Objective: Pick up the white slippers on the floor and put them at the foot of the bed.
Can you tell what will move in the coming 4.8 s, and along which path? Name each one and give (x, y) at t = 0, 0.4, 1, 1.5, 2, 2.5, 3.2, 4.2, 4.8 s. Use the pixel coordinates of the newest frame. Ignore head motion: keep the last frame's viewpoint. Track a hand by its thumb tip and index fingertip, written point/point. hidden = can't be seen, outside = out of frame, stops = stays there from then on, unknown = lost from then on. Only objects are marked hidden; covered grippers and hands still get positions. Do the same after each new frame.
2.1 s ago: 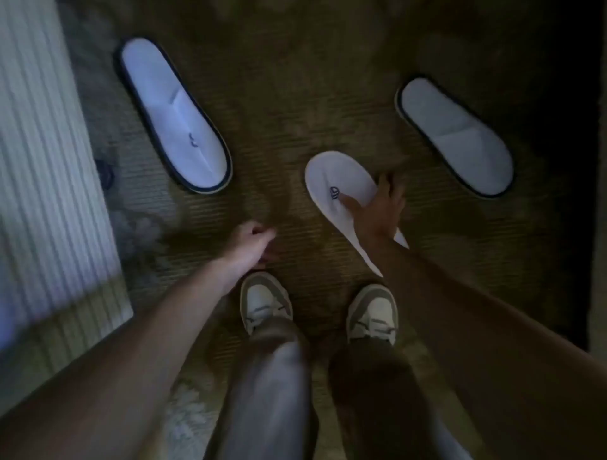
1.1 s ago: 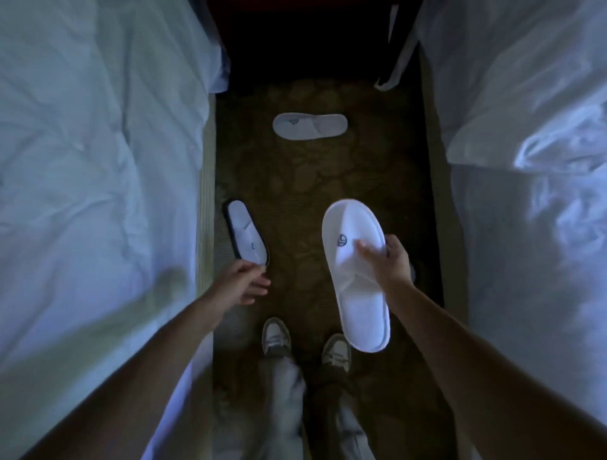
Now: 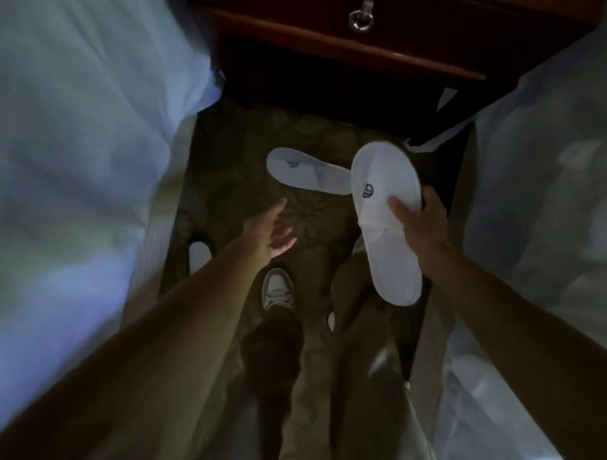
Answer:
white slipper with logo: (387, 222) (390, 206) (393, 189) (382, 168) (486, 343) outside outside outside outside
white slipper with logo: (308, 173) (308, 173) (297, 164) (105, 299) outside outside outside outside outside

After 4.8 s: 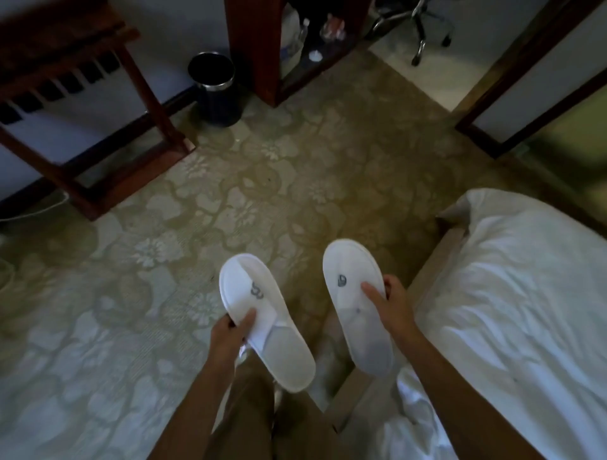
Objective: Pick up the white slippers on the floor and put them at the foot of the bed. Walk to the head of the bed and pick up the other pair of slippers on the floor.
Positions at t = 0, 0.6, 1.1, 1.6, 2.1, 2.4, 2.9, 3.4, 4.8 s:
white slipper with logo: (358, 305) (352, 267) (348, 285) (342, 289) (343, 288) (343, 288) (343, 288) (343, 288) hidden
white slipper with logo: (267, 322) (316, 297) (328, 302) stops
left hand: (260, 310)/(255, 311) (309, 295)/(305, 298) (322, 300)/(317, 304) (323, 303)/(307, 305) (323, 300)/(324, 304) (338, 260)/(333, 265) (242, 305)/(232, 307) (234, 395)/(232, 393) outside
right hand: (361, 282)/(371, 281) (350, 249)/(353, 254) (344, 275)/(346, 273) (340, 277)/(344, 274) (342, 298)/(348, 298) (370, 310)/(369, 312) (272, 455)/outside outside outside

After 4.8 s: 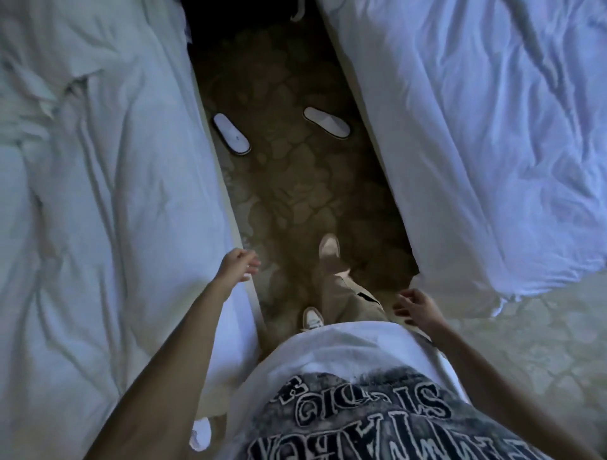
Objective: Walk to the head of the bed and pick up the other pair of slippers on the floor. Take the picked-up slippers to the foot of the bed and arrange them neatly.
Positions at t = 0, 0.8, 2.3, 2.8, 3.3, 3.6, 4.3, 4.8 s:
dark-trimmed white slipper with logo: (231, 134) (231, 134) (231, 134) (231, 134) (231, 134) (231, 134) (237, 130) (229, 99)
plain dark-trimmed white slipper: (327, 122) (327, 122) (327, 122) (327, 122) (329, 126) (290, 124) (288, 130) (283, 92)
left hand: (253, 252)/(255, 258) (214, 92)/(214, 98) (327, 68)/(326, 67) unknown
right hand: (397, 297)/(398, 301) (338, 83)/(339, 89) (256, 50)/(255, 54) (270, 115)/(269, 115) (254, 119)/(249, 127) (238, 129)/(225, 142) (246, 136)/(229, 142) (232, 106)/(228, 108)

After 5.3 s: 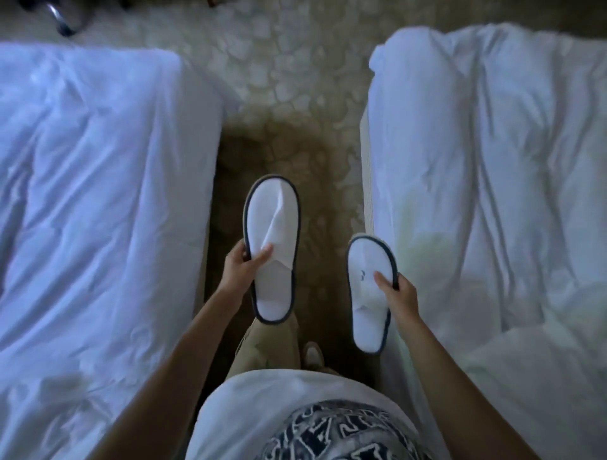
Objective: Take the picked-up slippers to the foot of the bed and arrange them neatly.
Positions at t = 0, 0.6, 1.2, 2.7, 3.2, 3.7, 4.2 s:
dark-trimmed white slipper with logo: (370, 293) (327, 119) outside outside (123, 75) (140, 101) (139, 101)
plain dark-trimmed white slipper: (272, 248) (222, 121) outside outside (104, 84) (125, 111) (128, 109)
left hand: (272, 246)/(266, 241) (218, 101)/(216, 108) outside outside (95, 72)/(89, 74) (116, 101)/(109, 104) (118, 99)/(108, 102)
right hand: (374, 275)/(376, 283) (330, 103)/(336, 110) outside outside (126, 68)/(131, 69) (142, 95)/(148, 97) (141, 95)/(151, 95)

